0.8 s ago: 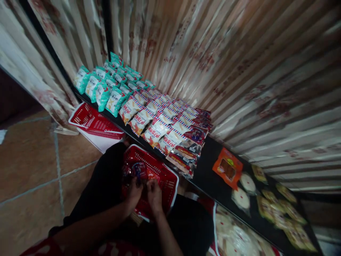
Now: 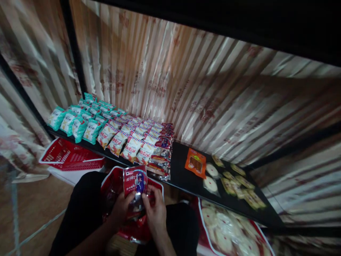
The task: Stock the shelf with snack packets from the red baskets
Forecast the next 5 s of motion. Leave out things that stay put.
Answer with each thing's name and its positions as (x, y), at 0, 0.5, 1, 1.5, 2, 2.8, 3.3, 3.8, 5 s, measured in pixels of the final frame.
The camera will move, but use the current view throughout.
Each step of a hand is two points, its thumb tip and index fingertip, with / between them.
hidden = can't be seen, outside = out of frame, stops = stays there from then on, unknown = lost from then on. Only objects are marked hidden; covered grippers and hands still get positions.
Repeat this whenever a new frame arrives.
red and silver foil snack packet: (135, 191) (165, 178) (164, 160) (162, 158) (160, 160) stops
left hand: (136, 191)/(137, 192) (157, 184)/(157, 181) (153, 170)/(153, 164) (149, 169)/(153, 166) (148, 172)/(150, 165) (151, 173)/(154, 165) (155, 173)/(156, 165) (158, 172)/(157, 164) (126, 209)/(130, 206)
right hand: (146, 194)/(146, 187) (171, 176)/(170, 175) (170, 155)/(177, 150) (166, 154)/(174, 145) (162, 153)/(167, 146) (165, 152)/(167, 144) (163, 151)/(164, 145) (158, 152)/(157, 148) (138, 208)/(136, 204)

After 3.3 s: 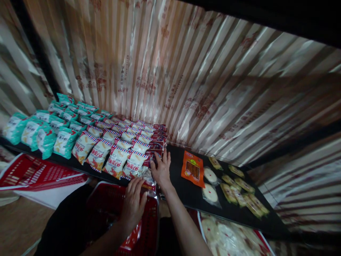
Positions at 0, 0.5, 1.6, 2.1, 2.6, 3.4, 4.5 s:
red and silver foil snack packet: hidden hidden (109, 224) (117, 225) (115, 228) hidden (169, 181)
left hand: (144, 192)/(146, 181) (147, 191)/(147, 180) (111, 239)/(115, 234) unknown
right hand: (153, 162)/(155, 153) (148, 163)/(146, 158) (124, 240)/(123, 233) (130, 213)/(128, 213) (117, 228)/(117, 228) (119, 241)/(116, 246) (172, 190)/(171, 187)

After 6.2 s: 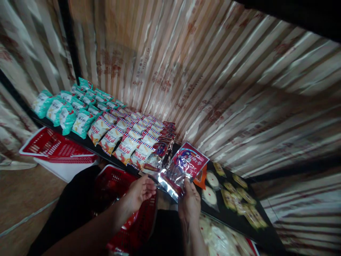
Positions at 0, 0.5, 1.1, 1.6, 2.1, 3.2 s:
red and silver foil snack packet: (182, 171) (172, 178) (178, 177) (174, 176) (176, 155) (165, 141)
right hand: (185, 178)/(184, 176) (175, 188)/(172, 183) (172, 193)/(173, 182) (183, 189)/(186, 181) (182, 152)/(181, 153) (169, 137)/(170, 134)

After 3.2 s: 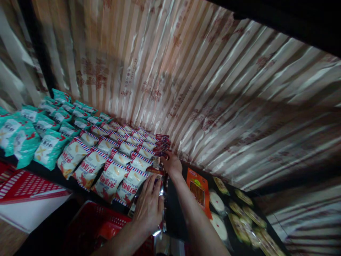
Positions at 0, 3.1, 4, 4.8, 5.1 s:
red and silver foil snack packet: hidden outside (176, 176) (166, 149) (165, 145)
left hand: (159, 197)/(161, 180) outside (171, 207)/(173, 183) (167, 159)/(169, 153) (168, 154)/(169, 151)
right hand: (163, 157)/(164, 152) outside (183, 165)/(182, 160) (171, 143)/(170, 144) (170, 140)/(171, 141)

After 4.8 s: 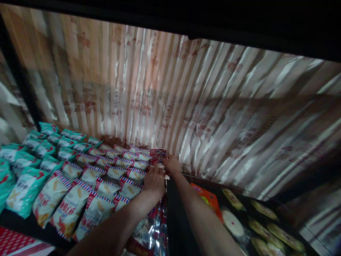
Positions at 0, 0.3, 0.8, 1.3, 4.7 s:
red and silver foil snack packet: (159, 166) (157, 161) (156, 160) (157, 160) (151, 174)
left hand: (159, 179)/(161, 171) (160, 172)/(162, 168) (162, 169)/(160, 164) (165, 173)/(164, 165) unknown
right hand: (163, 158)/(164, 159) (163, 155)/(164, 155) (159, 154)/(162, 152) (167, 153)/(166, 152) outside

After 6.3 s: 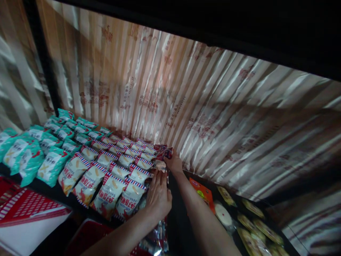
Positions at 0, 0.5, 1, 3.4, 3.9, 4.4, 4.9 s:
left hand: (166, 192)/(166, 173) (167, 182)/(166, 170) (165, 180)/(165, 170) unknown
right hand: (166, 158)/(170, 151) (164, 155)/(167, 147) (161, 155)/(162, 153) outside outside outside outside

